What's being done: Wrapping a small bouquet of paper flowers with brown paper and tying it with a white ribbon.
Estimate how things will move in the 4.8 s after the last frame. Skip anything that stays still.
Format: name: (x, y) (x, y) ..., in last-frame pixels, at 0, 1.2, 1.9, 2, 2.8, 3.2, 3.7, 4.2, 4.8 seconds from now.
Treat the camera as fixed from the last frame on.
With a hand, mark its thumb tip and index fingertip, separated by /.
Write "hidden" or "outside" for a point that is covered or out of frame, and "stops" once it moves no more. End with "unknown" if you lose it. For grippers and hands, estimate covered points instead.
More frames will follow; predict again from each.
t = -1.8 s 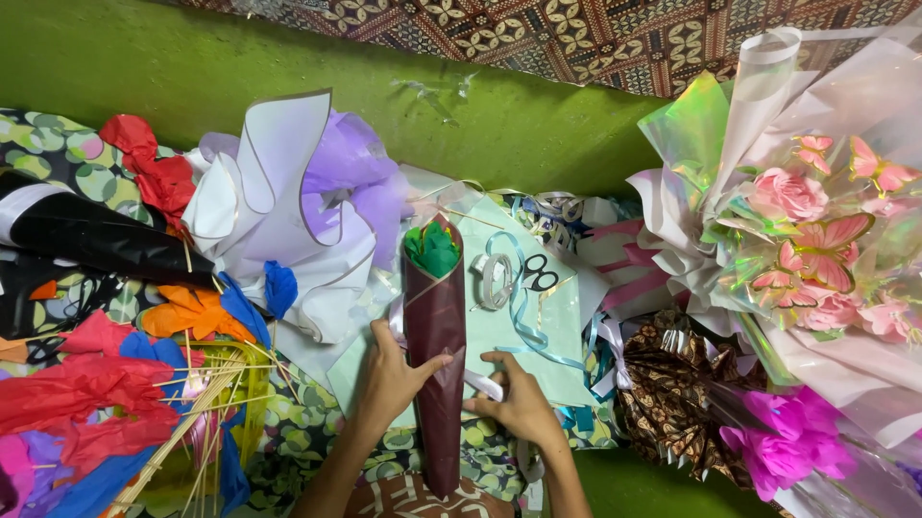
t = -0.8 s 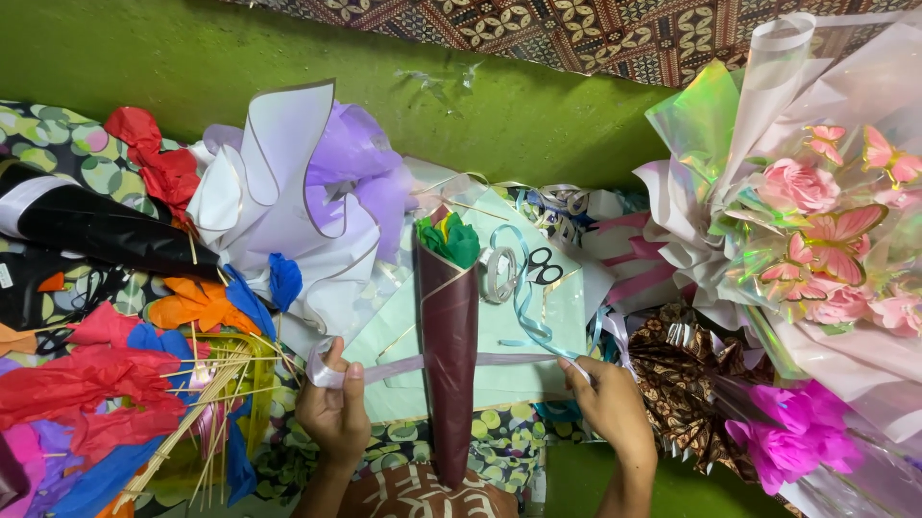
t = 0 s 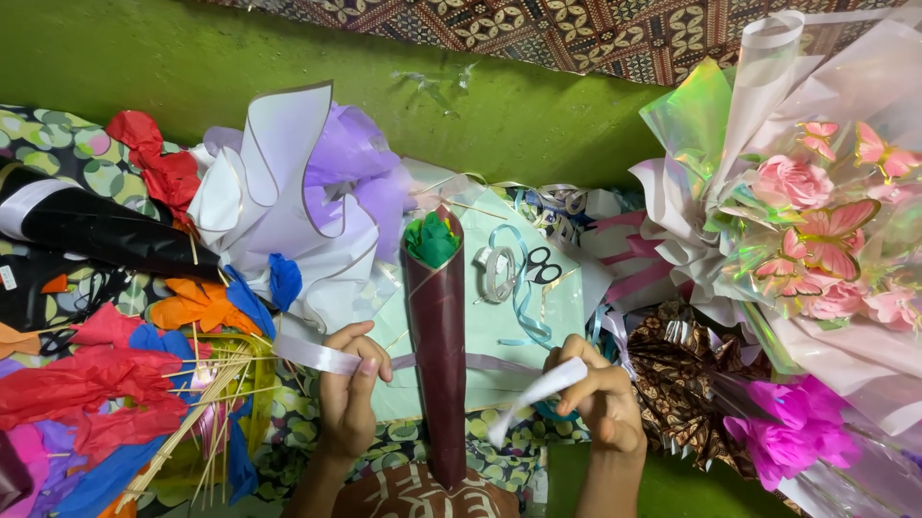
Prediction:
white ribbon: (475, 363) (472, 362) (489, 369) (491, 369) (479, 368) (462, 363) (457, 364) (462, 369) (445, 371)
left hand: (370, 360)/(377, 333) (461, 366)/(447, 370) (485, 377)/(475, 373) (483, 375)/(473, 369) (475, 366)/(464, 363) (383, 353)/(390, 354) (407, 377)/(385, 328) (437, 374)/(435, 364) (423, 372)/(413, 370)
right hand: (610, 430)/(566, 416) (481, 377)/(475, 372) (512, 338)/(525, 335) (509, 342)/(519, 339) (492, 391)/(492, 376) (574, 316)/(565, 325) (564, 351)/(592, 324) (476, 375)/(480, 359) (485, 364)/(495, 380)

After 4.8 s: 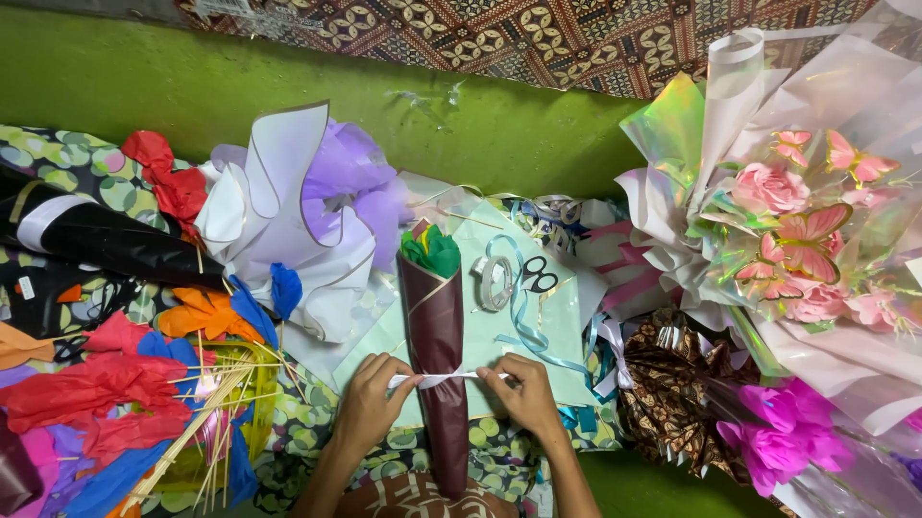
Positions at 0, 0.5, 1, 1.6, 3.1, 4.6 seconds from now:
paper flower bouquet in brown wrap: (436, 348) (427, 347) (425, 347) (412, 348) (405, 352) (437, 345)
white ribbon: (439, 378) (432, 378) (433, 377) (425, 379) (420, 373) (436, 378)
left hand: (418, 380)/(408, 377) (404, 376)/(400, 377) (410, 370)/(404, 353) (419, 364)/(388, 354) (394, 378)/(369, 405) (426, 375)/(437, 383)
right hand: (479, 371)/(489, 387) (454, 398)/(464, 352) (439, 383)/(449, 353) (426, 374)/(433, 373) (443, 367)/(484, 377) (452, 367)/(451, 374)

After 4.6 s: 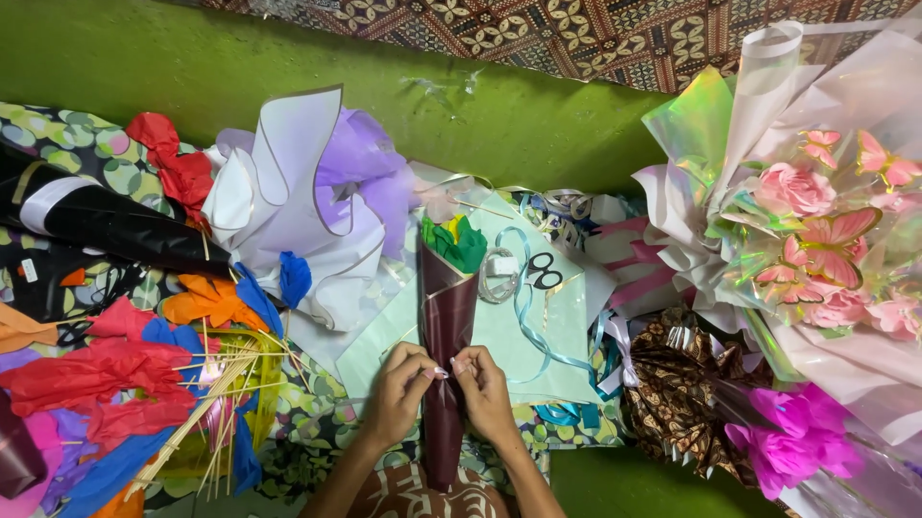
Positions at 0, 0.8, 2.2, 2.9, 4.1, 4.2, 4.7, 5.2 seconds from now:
white ribbon: (442, 373) (444, 376) (448, 377) (442, 374) (456, 385) (456, 383) (444, 391) (443, 388)
left hand: (432, 369)/(442, 377) (454, 390)/(449, 383) (439, 378)/(438, 374) (438, 370)/(437, 373) (449, 383)/(444, 390) (445, 383)/(445, 394) (443, 381)/(435, 386) (438, 368)/(437, 361)
right hand: (458, 362)/(456, 368) (451, 365)/(444, 364) (439, 395)/(432, 390) (435, 394)/(427, 395) (474, 361)/(453, 380) (470, 354)/(450, 372) (445, 365)/(442, 373) (446, 405)/(448, 396)

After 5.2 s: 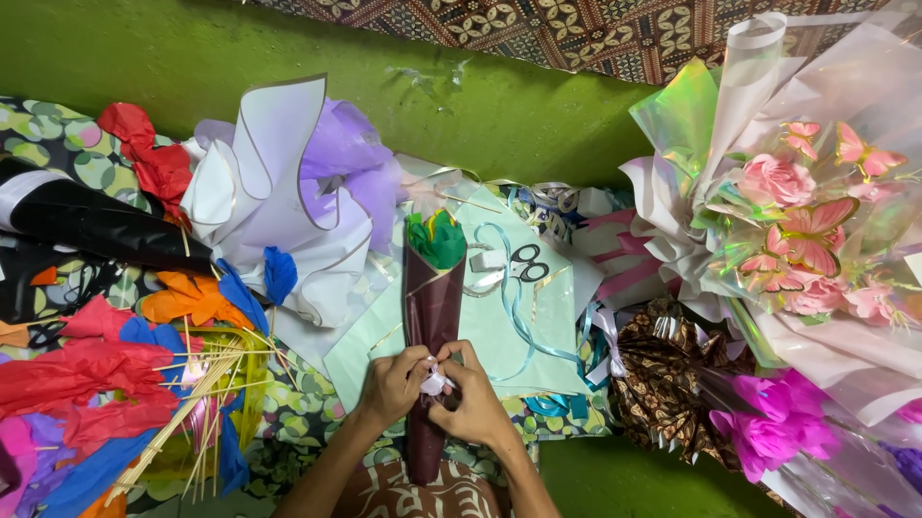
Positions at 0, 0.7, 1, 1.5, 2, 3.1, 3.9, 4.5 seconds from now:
white ribbon: (434, 381) (429, 369) (429, 363) (431, 350) (429, 351) (430, 351) (433, 344) (435, 340)
left hand: (427, 362)/(427, 355) (422, 357)/(418, 352) (415, 362)/(414, 358) (391, 350)/(386, 352) (398, 352)/(397, 341) (391, 343)/(381, 330) (387, 336)/(385, 332) (387, 332)/(376, 320)
right hand: (436, 399)/(438, 390) (441, 368)/(435, 351) (449, 363)/(441, 345) (477, 337)/(461, 358) (461, 353)/(465, 357) (470, 328)/(476, 354) (476, 303)/(470, 315) (464, 290)/(467, 284)

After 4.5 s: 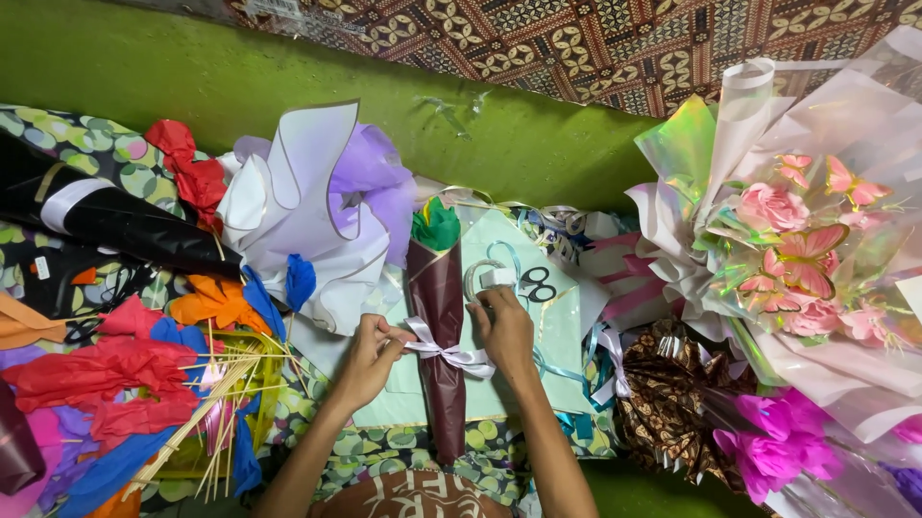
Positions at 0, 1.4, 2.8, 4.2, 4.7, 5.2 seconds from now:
white ribbon: (444, 353) (417, 338) stops
roll of clear tape: (487, 283) (500, 343) (488, 366) (495, 364) (496, 374) (495, 373)
left hand: (398, 342)/(388, 331) (481, 353)/(485, 359) (477, 368)/(490, 378) (481, 369)/(482, 382) (469, 381)/(496, 391) (488, 375)/(487, 389)
right hand: (474, 304)/(477, 299) (553, 337)/(514, 332) (512, 356)/(506, 373) (515, 350)/(510, 373) (518, 345)/(522, 374) (511, 351)/(517, 381)

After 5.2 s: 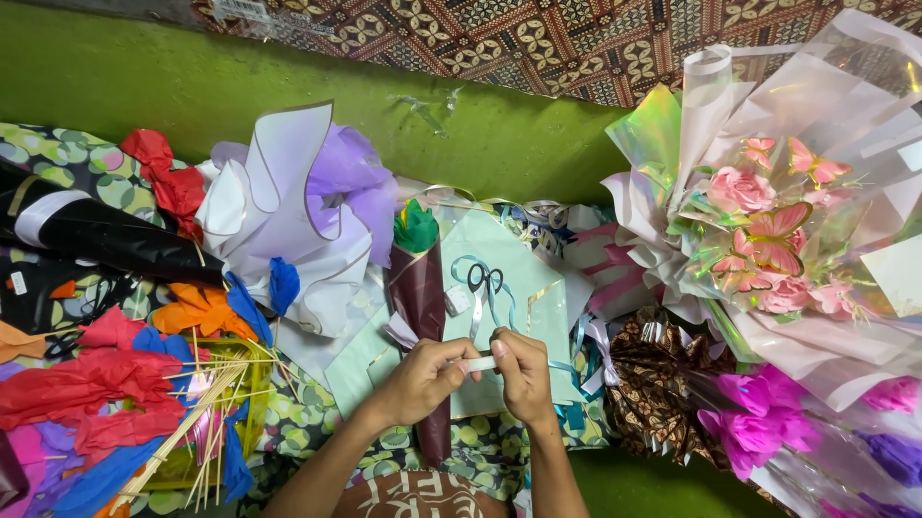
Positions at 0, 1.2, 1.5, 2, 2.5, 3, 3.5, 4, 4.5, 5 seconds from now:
roll of clear tape: (481, 364) (465, 362) (478, 321) (484, 321) (478, 327) (488, 323) (479, 327) (472, 340) (481, 338) (470, 337)
left hand: (473, 365)/(475, 380) (456, 359)/(461, 360) (463, 334)/(468, 315) (460, 328)/(463, 319) (450, 326)/(449, 327) (463, 334)/(469, 316) (454, 322)/(455, 325) (449, 323)/(446, 329) (468, 336)/(467, 338) (459, 337)/(455, 331)
right hand: (496, 342)/(504, 372) (479, 365)/(471, 376) (468, 350)/(469, 350) (463, 349)/(467, 344) (457, 362)/(464, 351) (474, 355)/(471, 342) (465, 358)/(463, 347) (481, 356)/(467, 358) (485, 341)/(473, 349) (492, 309)/(479, 308)

